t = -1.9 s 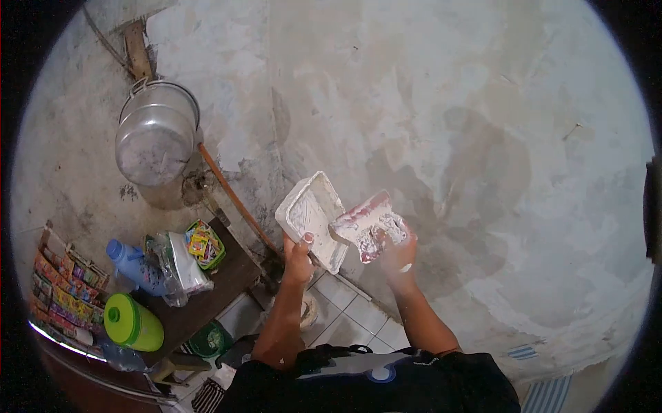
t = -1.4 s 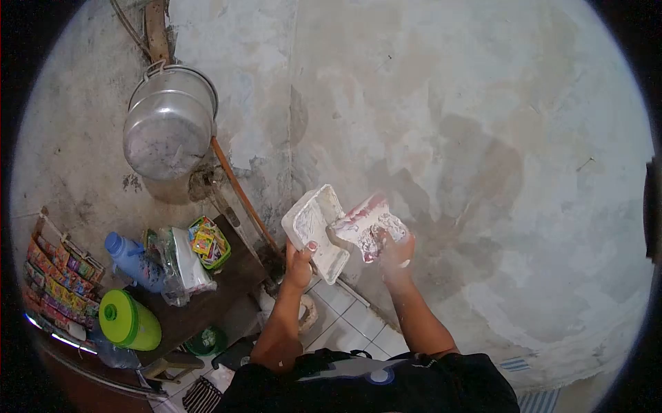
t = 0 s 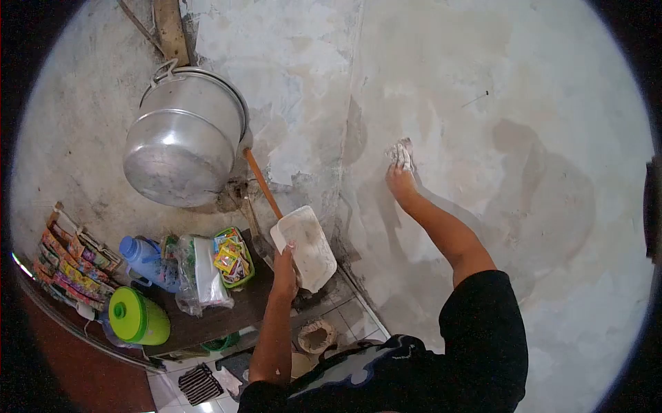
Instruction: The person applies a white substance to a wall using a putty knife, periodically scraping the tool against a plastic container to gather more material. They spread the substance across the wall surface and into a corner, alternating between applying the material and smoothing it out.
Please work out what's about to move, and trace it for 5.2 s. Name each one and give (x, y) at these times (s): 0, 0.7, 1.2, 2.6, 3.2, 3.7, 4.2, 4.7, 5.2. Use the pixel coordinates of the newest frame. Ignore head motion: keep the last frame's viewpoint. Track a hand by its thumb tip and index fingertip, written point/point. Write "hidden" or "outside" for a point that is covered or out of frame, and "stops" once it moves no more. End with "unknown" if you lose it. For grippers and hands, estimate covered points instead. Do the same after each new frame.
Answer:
white rectangular plastic container: (305, 248) (291, 246) (289, 251) (291, 229) (291, 230) (299, 227) (284, 230) (305, 224) (322, 223)
plaster-covered red putty knife: (401, 156) (390, 165) (390, 176) (332, 207) (335, 211) (336, 228) (342, 218) (349, 213) (339, 224)
left hand: (291, 242)/(292, 234) (271, 241)/(281, 234) (272, 250)/(277, 242) (274, 230)/(278, 224) (272, 229)/(283, 223) (282, 225)/(289, 222) (266, 239)/(273, 228) (281, 225)/(293, 215) (295, 227)/(311, 213)
right hand: (391, 172)/(391, 165) (374, 181)/(374, 181) (376, 195)/(376, 193) (333, 207)/(331, 207) (340, 218)/(336, 215) (342, 236)/(339, 230) (350, 222)/(347, 214) (359, 214)/(357, 207) (346, 230)/(349, 231)

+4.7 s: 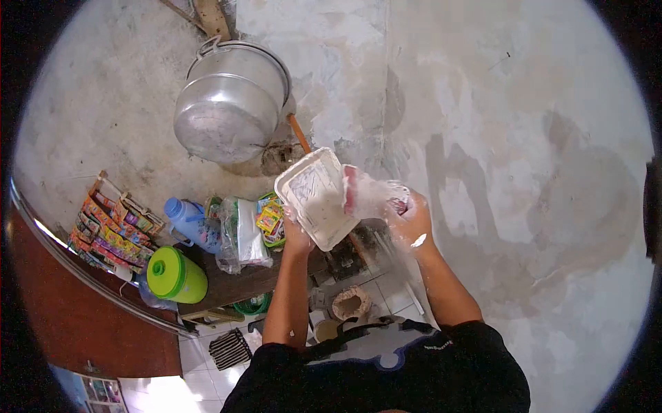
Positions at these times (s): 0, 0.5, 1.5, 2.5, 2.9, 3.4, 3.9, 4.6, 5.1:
white rectangular plastic container: (317, 198) (339, 197) (355, 210) (344, 213) (338, 193) (342, 177) (340, 180) (336, 186) hidden
plaster-covered red putty knife: (370, 194) (357, 205) (356, 219) (426, 187) (404, 143) (398, 115) (398, 93) (417, 157) (401, 125)
left hand: (286, 201)/(304, 184) (301, 204)/(328, 181) (320, 195)/(350, 182) (313, 200)/(341, 193) (312, 182)/(334, 178) (321, 168)/(337, 167) unknown
right hand: (383, 198)/(382, 187) (364, 215)/(369, 214) (365, 231)/(358, 217) (435, 195)/(432, 184) (407, 148)/(406, 142) (394, 136)/(395, 134) (384, 112)/(384, 109) (407, 172)/(403, 168) (391, 142)/(391, 140)

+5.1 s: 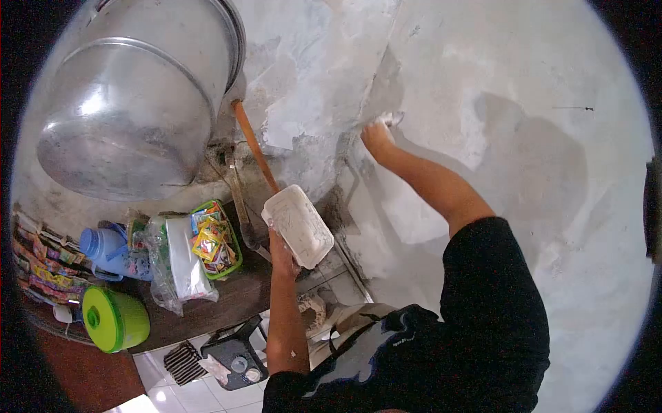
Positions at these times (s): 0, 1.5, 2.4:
white rectangular plastic container: hidden (317, 224) (326, 211)
plaster-covered red putty knife: (386, 121) (384, 177) (392, 141)
right hand: (370, 141)/(369, 138) (375, 199)/(374, 195) (377, 170)/(376, 165)

